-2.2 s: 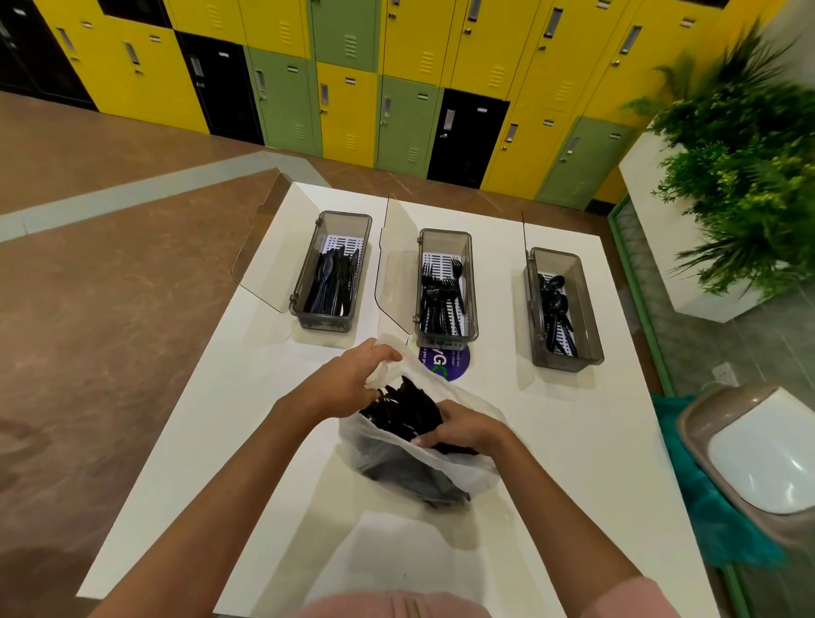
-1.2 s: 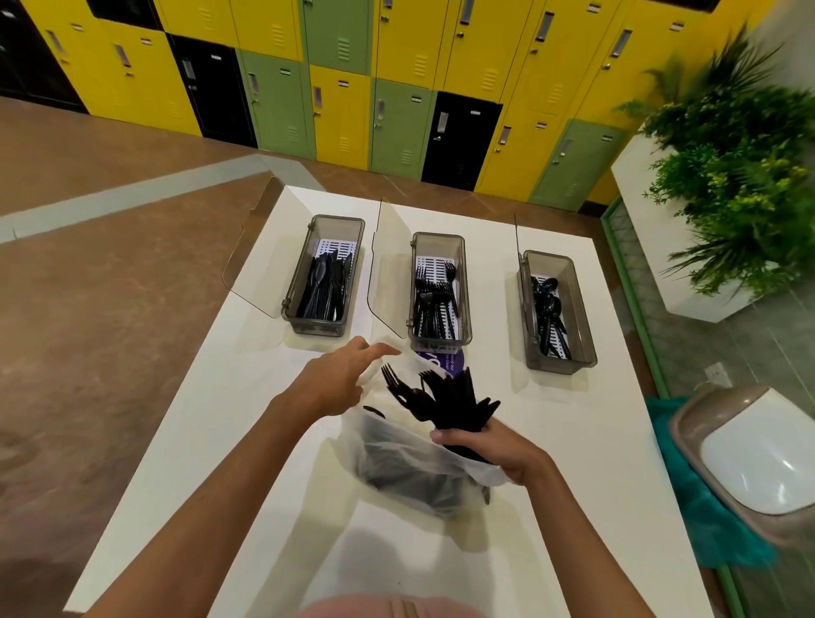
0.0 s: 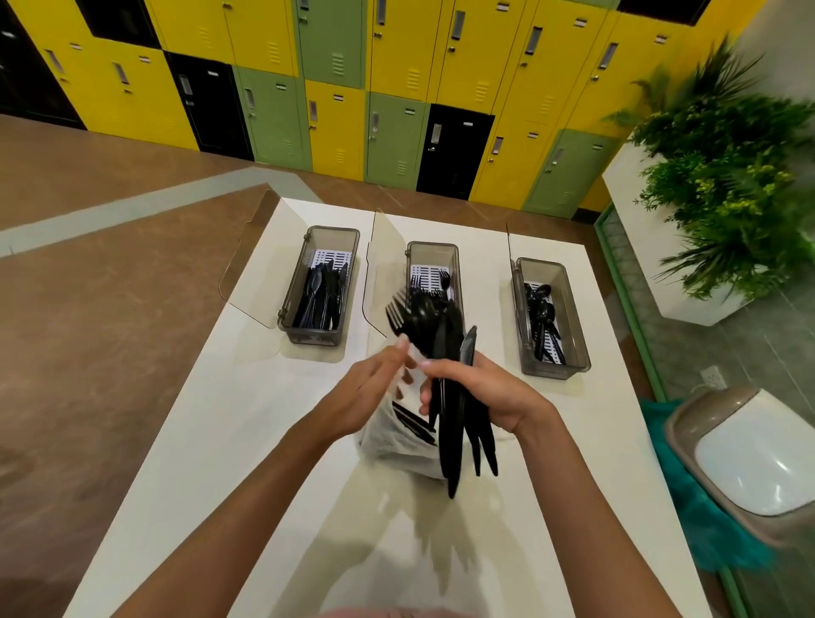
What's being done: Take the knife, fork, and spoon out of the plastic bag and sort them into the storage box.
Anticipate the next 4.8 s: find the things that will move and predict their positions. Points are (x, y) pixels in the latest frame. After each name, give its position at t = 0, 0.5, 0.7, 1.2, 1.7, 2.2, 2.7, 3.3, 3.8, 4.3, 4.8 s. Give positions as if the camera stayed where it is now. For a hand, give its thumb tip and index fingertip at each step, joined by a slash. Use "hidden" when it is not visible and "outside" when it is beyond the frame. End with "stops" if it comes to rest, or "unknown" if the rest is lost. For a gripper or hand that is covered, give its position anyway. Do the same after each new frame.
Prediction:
translucent white plastic bag: (407, 433) (408, 410) (410, 410) (395, 497) (389, 502) stops
bunch of black plastic cutlery: (450, 382) (491, 398) (477, 367) (451, 353) (434, 364) (420, 380) (411, 371) (411, 353) (410, 347) (407, 341) (401, 342)
black plastic spoon: hidden hidden hidden hidden hidden hidden hidden hidden hidden (437, 313) (468, 294)
left hand: (407, 339)/(422, 375) (386, 349)/(364, 340) (424, 416)/(413, 346) (388, 496)/(378, 490) (431, 400)/(445, 392) (447, 411)/(447, 375) (437, 393)/(442, 408) (433, 381)/(426, 394) (427, 371)/(429, 372) (427, 361)/(428, 363) (421, 360)/(420, 359)
right hand: (419, 363)/(416, 378) (453, 388)/(471, 398) (446, 350)/(460, 370) (425, 335)/(429, 350) (408, 345)/(398, 356) (398, 350)/(391, 384) (391, 351)/(378, 375) (410, 306)/(431, 262) (425, 301)/(421, 274) (454, 289)/(438, 268) (500, 270)/(476, 273)

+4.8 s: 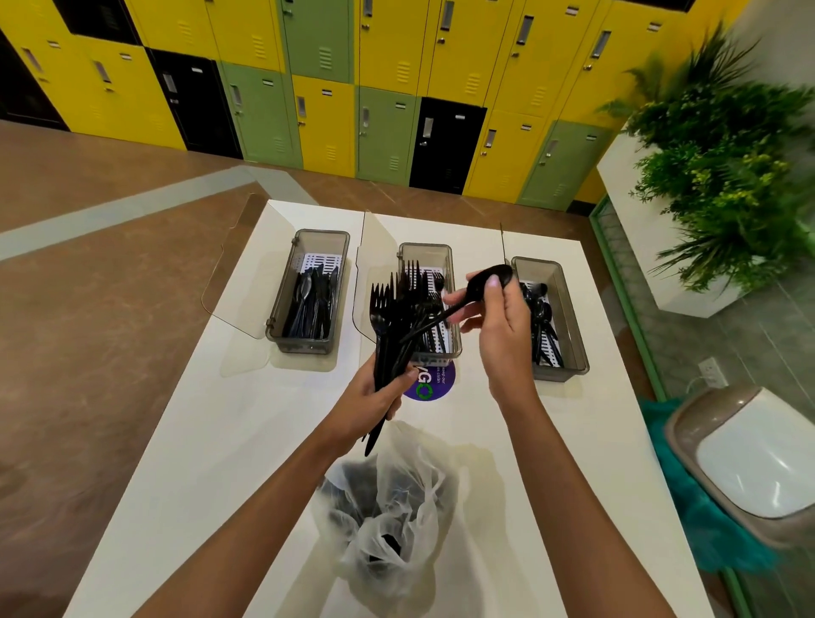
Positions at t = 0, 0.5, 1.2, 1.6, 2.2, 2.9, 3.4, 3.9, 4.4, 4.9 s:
bunch of black plastic cutlery: (392, 354) (401, 344) (405, 347) (391, 356) (390, 357) (393, 351) (393, 346) (375, 342) (377, 336) (383, 340)
black plastic spoon: (461, 303) (553, 321) hidden hidden hidden hidden hidden hidden hidden hidden
small bunch of black plastic forks: hidden hidden hidden (439, 302) (438, 330) (453, 315) (449, 290) (451, 289) (428, 316) hidden
left hand: (414, 372)/(413, 372) (420, 364)/(418, 365) (426, 370)/(424, 366) (410, 377)/(406, 366) (406, 375)/(403, 355) (408, 368)/(405, 349) (405, 364)/(403, 342) (390, 359)/(384, 351) (395, 351)/(392, 348) (400, 352)/(394, 349)
right hand: (494, 278)/(469, 282) (556, 311)/(552, 316) (483, 275)/(481, 278) (427, 299)/(418, 308) (392, 298)/(413, 305) (411, 279)/(416, 286) (424, 255)/(425, 258) (442, 258)/(438, 256) (417, 293)/(428, 291) (402, 300)/(396, 324)

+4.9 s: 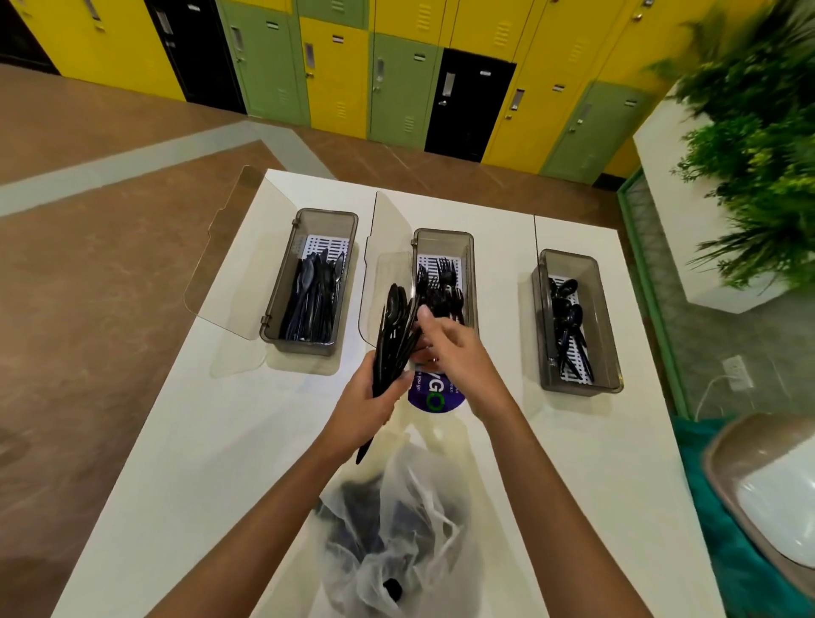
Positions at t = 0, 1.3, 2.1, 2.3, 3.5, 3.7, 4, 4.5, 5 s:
bunch of black plastic cutlery: (392, 354) (295, 339) (242, 341) (250, 343) (244, 340) (246, 339) (242, 347) (274, 346) (329, 380)
black plastic knife: (407, 338) (325, 359) (306, 292) hidden hidden hidden hidden hidden hidden
black plastic knife: hidden hidden hidden hidden hidden (266, 312) (302, 253) hidden hidden
left hand: (412, 370)/(405, 365) (308, 349)/(319, 335) (254, 336)/(274, 348) (263, 336)/(284, 348) (259, 325)/(273, 344) (262, 324)/(278, 342) (259, 331)/(276, 351) (293, 345)/(304, 364) (341, 377)/(356, 393)
right hand: (418, 312)/(409, 335) (330, 314)/(333, 314) (292, 249)/(313, 238) (289, 229)/(292, 254) (256, 290)/(273, 295) (265, 292)/(275, 295) (320, 209)/(322, 210) (270, 281)/(273, 269) (352, 335)/(338, 312)

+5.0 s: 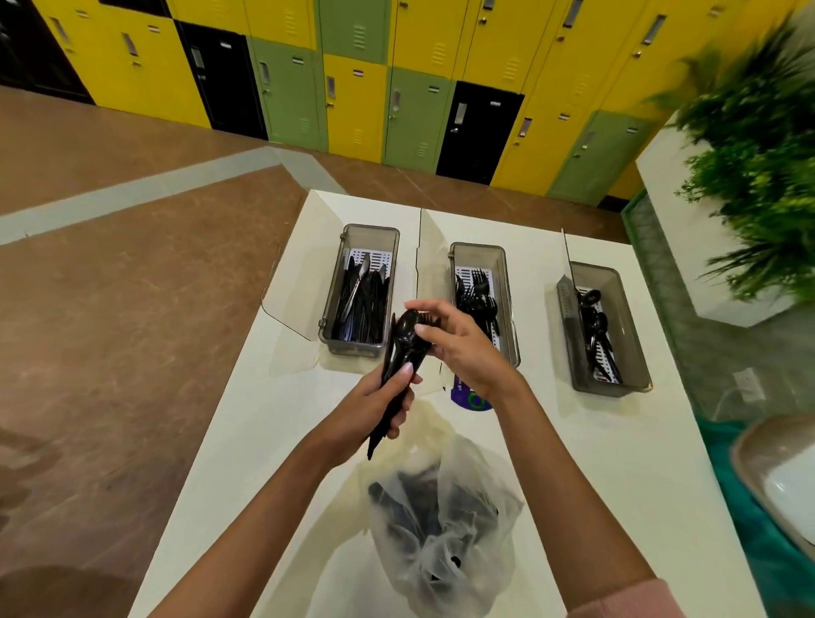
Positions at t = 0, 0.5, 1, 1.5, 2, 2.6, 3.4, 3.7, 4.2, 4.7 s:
bunch of black plastic cutlery: (399, 370) (434, 381) (495, 366) (505, 356) (479, 353) (465, 360) (461, 363) (457, 356) (442, 349) (447, 348)
black plastic spoon: hidden (471, 321) (636, 301) hidden hidden hidden hidden hidden hidden hidden
small bunch of black plastic forks: hidden hidden hidden hidden hidden (492, 340) (521, 382) (512, 384) (510, 289) (486, 310)
left hand: (412, 365)/(423, 382) (449, 374)/(460, 374) (501, 350)/(513, 364) (518, 358)/(519, 368) (492, 355)/(487, 367) (478, 357)/(476, 364) (476, 356)/(473, 357) (478, 357)/(471, 348) (451, 353)/(459, 350) (457, 348)/(464, 346)
right hand: (416, 330)/(403, 310) (487, 288)/(484, 283) (652, 273)/(644, 261) (593, 290)/(589, 287) (499, 325)/(503, 315) (495, 322)/(498, 327) (485, 323)/(488, 333) (473, 334)/(477, 339) (509, 250)/(507, 253) (475, 284)/(480, 270)

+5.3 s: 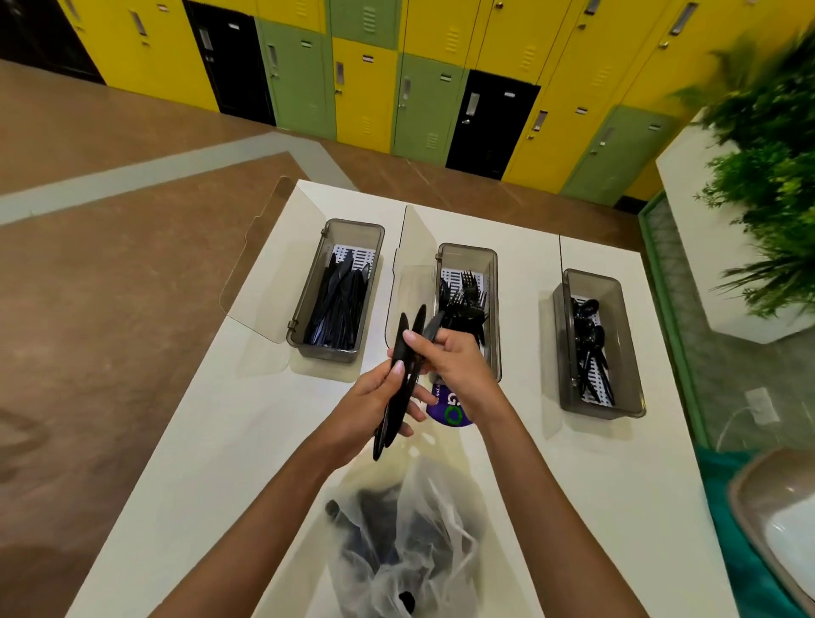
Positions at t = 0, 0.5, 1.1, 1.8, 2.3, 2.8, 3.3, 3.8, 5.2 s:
translucent white plastic bag: (406, 540) (406, 540) (406, 540) (406, 540) (429, 525) (426, 499) (441, 492) (427, 508) (432, 522)
bunch of black plastic cutlery: (401, 376) (337, 307) (335, 304) hidden hidden hidden hidden hidden hidden
bunch of black plastic spoons and other cutlery: hidden hidden hidden hidden hidden hidden hidden (409, 537) (448, 416)
left hand: (404, 362)/(429, 368) (315, 350)/(343, 363) (301, 343)/(294, 342) (413, 492)/(395, 477) (390, 525)/(389, 518) (388, 491)/(377, 500) (399, 483)/(382, 493) (376, 465)/(368, 470) (431, 430)/(459, 446)
right hand: (407, 336)/(402, 347) (328, 270)/(331, 282) (326, 286)/(342, 289) (428, 426)/(426, 426) (481, 531)/(495, 503) (427, 564)/(427, 559) (396, 520)/(390, 503) (375, 531)/(393, 503) (425, 372)/(417, 359)

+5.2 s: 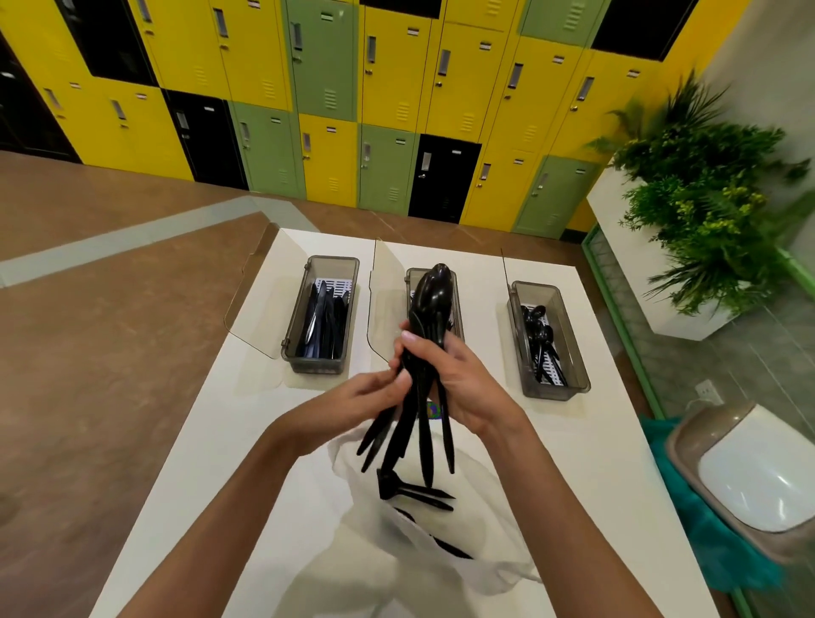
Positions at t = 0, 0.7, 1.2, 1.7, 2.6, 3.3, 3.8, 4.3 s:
bunch of black plastic spoons and other cutlery: (420, 367) (408, 387) (389, 373) (365, 365) (355, 357) (316, 345) (258, 322) (238, 318)
black plastic fork: hidden hidden (416, 398) (429, 358) hidden hidden hidden hidden
small bunch of black plastic knives: hidden hidden hidden hidden hidden (340, 351) (305, 320) (325, 297)
left hand: (408, 373)/(432, 391) (425, 398)/(436, 389) (409, 378)/(422, 366) (388, 371)/(394, 373) (383, 359)/(382, 345) (340, 340)/(352, 351) (277, 321)/(290, 329) (258, 316)/(263, 330)
right hand: (400, 337)/(394, 330) (390, 357)/(375, 369) (399, 368)/(390, 366) (418, 336)/(413, 342) (354, 329)/(374, 334) (342, 324)/(343, 326) (311, 291)/(307, 288) (318, 273)/(322, 266)

